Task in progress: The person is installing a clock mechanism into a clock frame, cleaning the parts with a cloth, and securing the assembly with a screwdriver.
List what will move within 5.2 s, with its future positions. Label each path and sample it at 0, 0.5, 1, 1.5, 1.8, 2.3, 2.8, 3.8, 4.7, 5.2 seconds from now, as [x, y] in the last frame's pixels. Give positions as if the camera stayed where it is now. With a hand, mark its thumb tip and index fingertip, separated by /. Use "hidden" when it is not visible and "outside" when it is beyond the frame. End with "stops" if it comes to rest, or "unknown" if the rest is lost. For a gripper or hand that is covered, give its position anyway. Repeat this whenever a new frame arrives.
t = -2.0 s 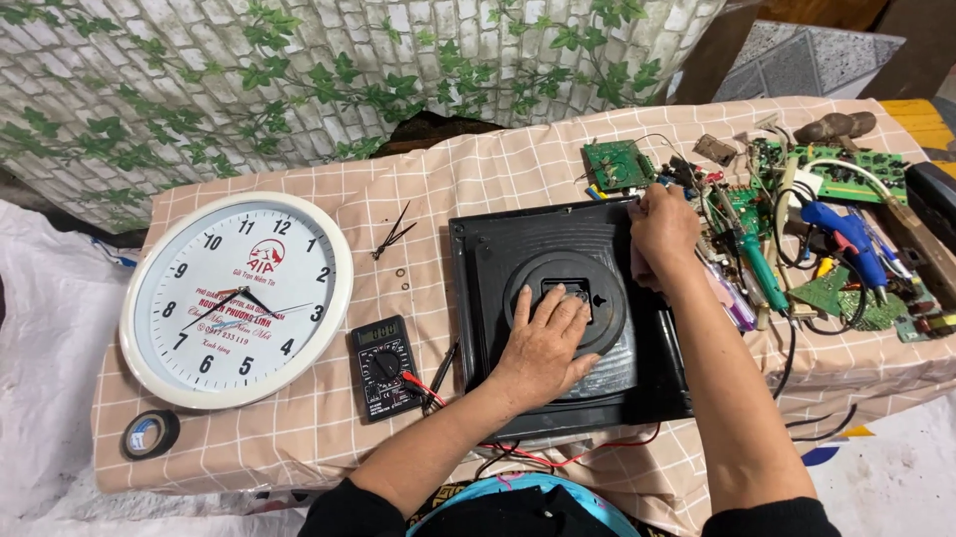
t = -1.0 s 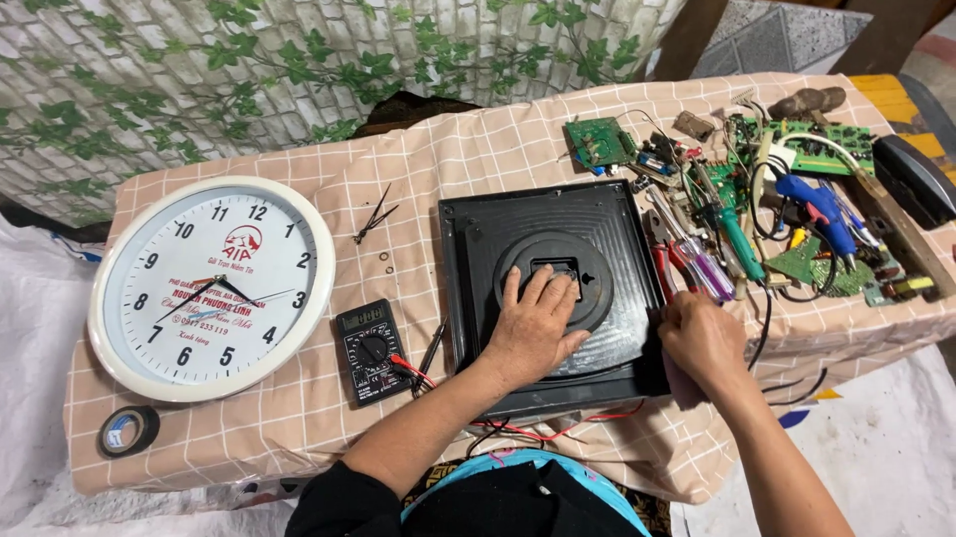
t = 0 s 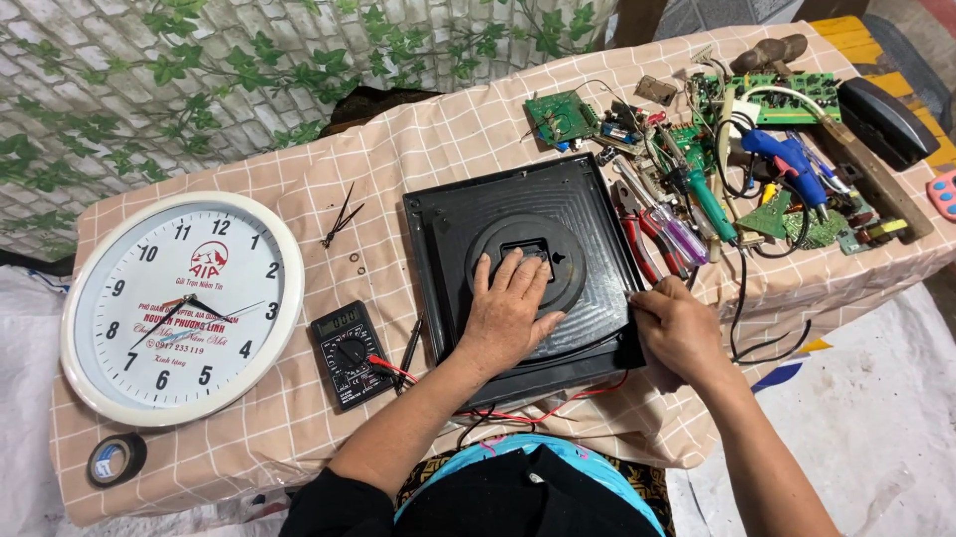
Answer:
pink cleaning cloth: [660, 370] [651, 414] [683, 371] [601, 398] [608, 437] [604, 437] [585, 441] [589, 440] [545, 433] [524, 466]
left hand: [562, 314]/[547, 268] [557, 317]/[548, 268] [555, 319]/[548, 269] [555, 318]/[547, 268] [546, 320]/[547, 268] [551, 351]/[567, 329] [583, 391]/[568, 404] [533, 381]/[544, 396] [501, 492]/[512, 419] [489, 470]/[504, 444]
right hand: [638, 319]/[631, 302] [628, 359]/[623, 344] [609, 358]/[604, 348] [526, 408]/[516, 395] [600, 405]/[592, 388] [612, 400]/[605, 385] [590, 407]/[591, 395] [594, 404]/[590, 397] [564, 472]/[554, 456] [559, 471]/[563, 459]

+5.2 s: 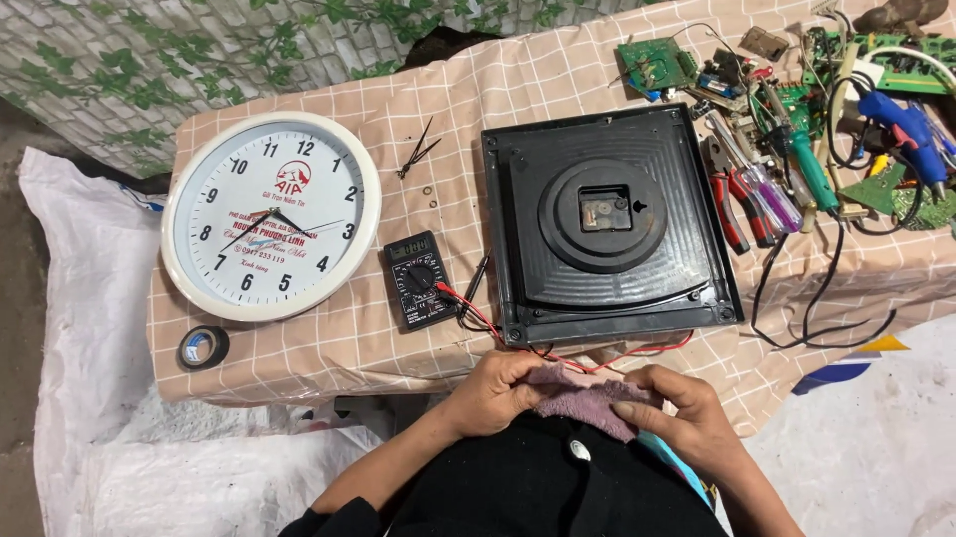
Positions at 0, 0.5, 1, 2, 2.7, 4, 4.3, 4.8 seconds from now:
pink cleaning cloth: [586, 400] [592, 377] [574, 377] [552, 362] [556, 361] [616, 340] [580, 359] [507, 367]
left hand: [555, 395]/[569, 375] [551, 407]/[539, 406] [571, 392]/[584, 368] [534, 347]/[536, 335] [564, 335]/[560, 290] [564, 360]/[560, 291] [563, 377]/[546, 271] [508, 346]/[517, 322]
right hand: [619, 411]/[623, 402] [634, 367]/[636, 359] [578, 380]/[581, 368] [572, 320]/[583, 324] [582, 309]/[599, 315] [662, 303]/[671, 307] [594, 342]/[595, 327] [582, 348]/[576, 324]

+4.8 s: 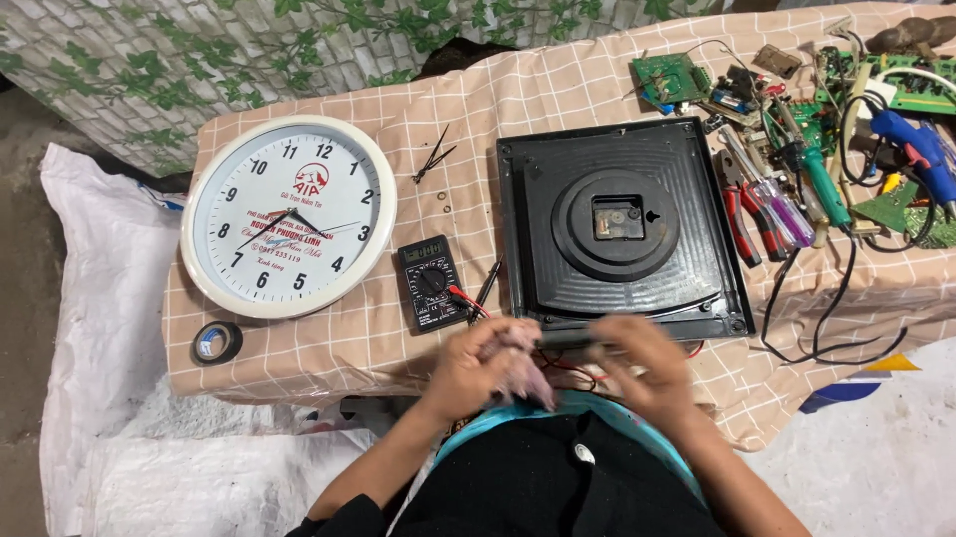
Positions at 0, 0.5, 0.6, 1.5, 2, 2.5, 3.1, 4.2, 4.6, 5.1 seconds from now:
black square clock frame: [620, 230] [622, 231] [624, 232] [623, 236] [624, 233] [625, 234] [626, 232] [630, 228] [639, 219] [640, 217]
pink cleaning cloth: [518, 373] [532, 319] [534, 317] [486, 260] [452, 193] [485, 210] [449, 195] [593, 141] [634, 138] [634, 135]
left hand: [519, 352]/[529, 329] [533, 327]/[531, 317] [534, 326]/[531, 322] [518, 186]/[516, 184] [482, 124]/[479, 112] [506, 158]/[505, 153] [475, 149]/[466, 141] [615, 108]/[619, 117] [623, 135]/[630, 140] [591, 26]/[585, 38]
right hand: [593, 357]/[588, 333] [620, 317]/[624, 300] [622, 316]/[625, 301] [626, 320]/[625, 305] [625, 321]/[625, 304] [625, 320]/[624, 305] [624, 321]/[624, 305] [632, 317]/[630, 300] [624, 324]/[635, 295] [637, 313]/[636, 295]

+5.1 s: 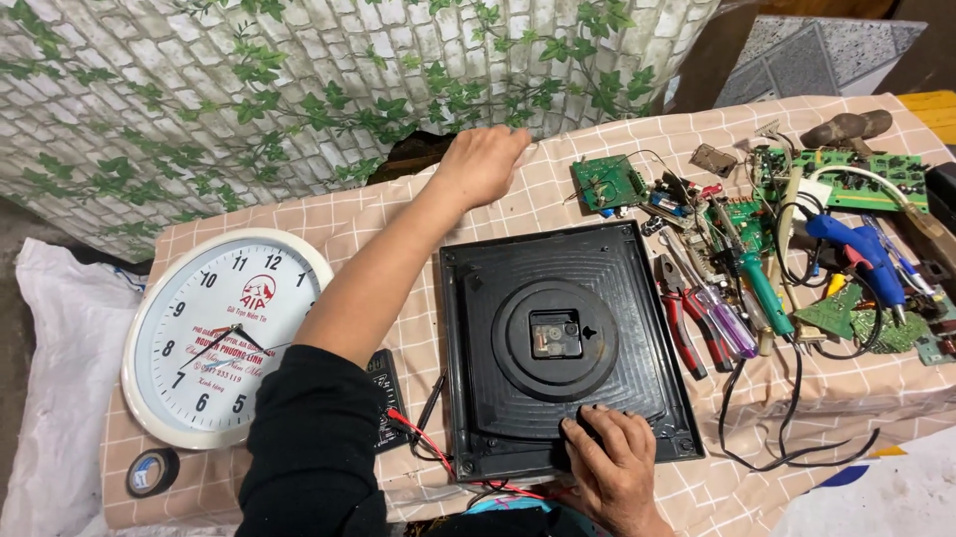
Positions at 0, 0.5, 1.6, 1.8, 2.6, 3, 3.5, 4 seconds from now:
pink cleaning cloth: [569, 241] [567, 241] [585, 238] [607, 234] [607, 240] [608, 243] [548, 246] [602, 259]
left hand: [512, 151]/[508, 161] [582, 219]/[585, 222] [599, 216]/[596, 225] [607, 220]/[617, 224] [493, 197]/[504, 187] [626, 221]/[620, 227] [630, 258]/[623, 267] [670, 344]/[651, 340]

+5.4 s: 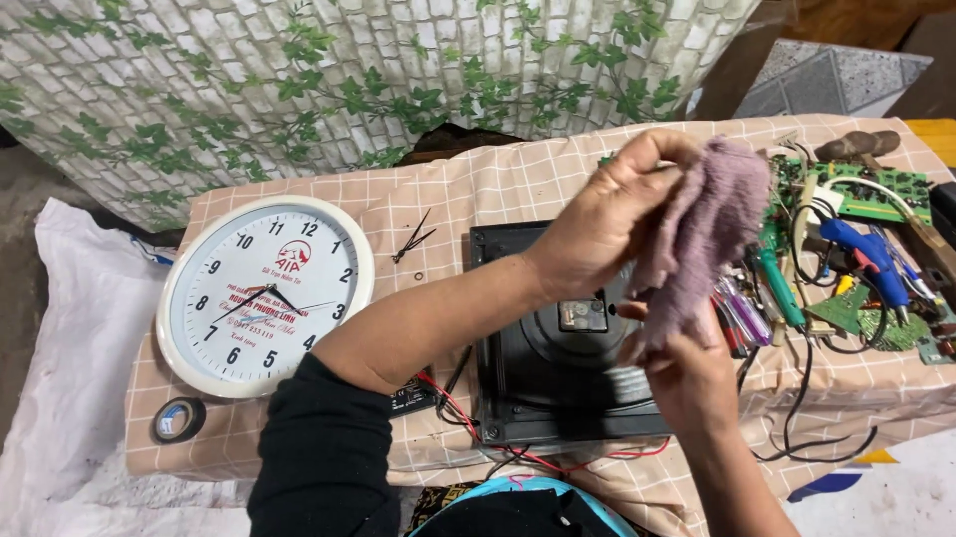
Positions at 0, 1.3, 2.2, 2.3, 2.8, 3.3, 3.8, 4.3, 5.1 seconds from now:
black square clock frame: [586, 331] [565, 314] [571, 317] [571, 317] [572, 318] [576, 318] stops
pink cleaning cloth: [702, 239] [455, 267] [576, 200] [525, 214] [581, 211] [600, 183] [769, 275] [740, 275] [740, 275]
left hand: [679, 173]/[699, 167] [545, 359]/[537, 313] [549, 369]/[529, 311] [543, 367]/[534, 317] [543, 366]/[533, 319] [543, 367]/[533, 310] [543, 368]/[544, 299] [459, 308]/[452, 275] [466, 314]/[460, 291]
right hand: [650, 340]/[663, 274] [494, 244]/[494, 228] [556, 167]/[558, 156] [520, 220]/[515, 213] [507, 233]/[503, 229] [594, 181]/[603, 180] [731, 221]/[751, 212] [642, 341]/[667, 303] [651, 352]/[679, 318]

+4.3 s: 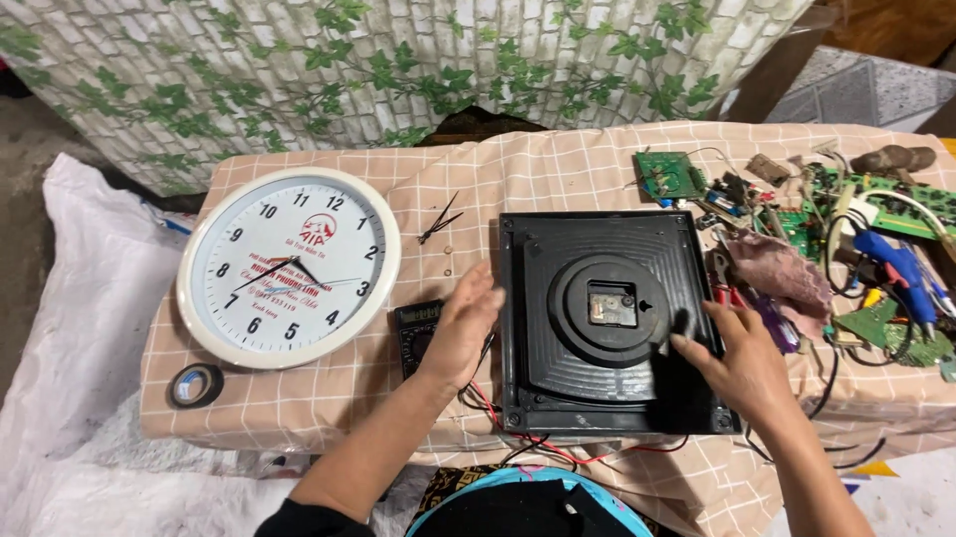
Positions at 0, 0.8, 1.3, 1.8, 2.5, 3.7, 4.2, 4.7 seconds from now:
black square clock frame: [611, 319] [611, 320] [613, 312] [652, 179] [638, 201] [605, 339] [595, 328] [604, 337]
left hand: [502, 294]/[490, 260] [502, 301]/[491, 278] [501, 289]/[486, 266] [562, 129]/[509, 97] [595, 135]/[544, 81] [623, 291]/[641, 237] [626, 283]/[644, 235] [623, 259]/[638, 206]
right hand: [678, 341]/[704, 305] [687, 353]/[714, 321] [689, 341]/[721, 312] [809, 228]/[825, 204] [777, 293]/[770, 262] [612, 436]/[582, 444] [605, 419]/[547, 452] [614, 426]/[571, 455]

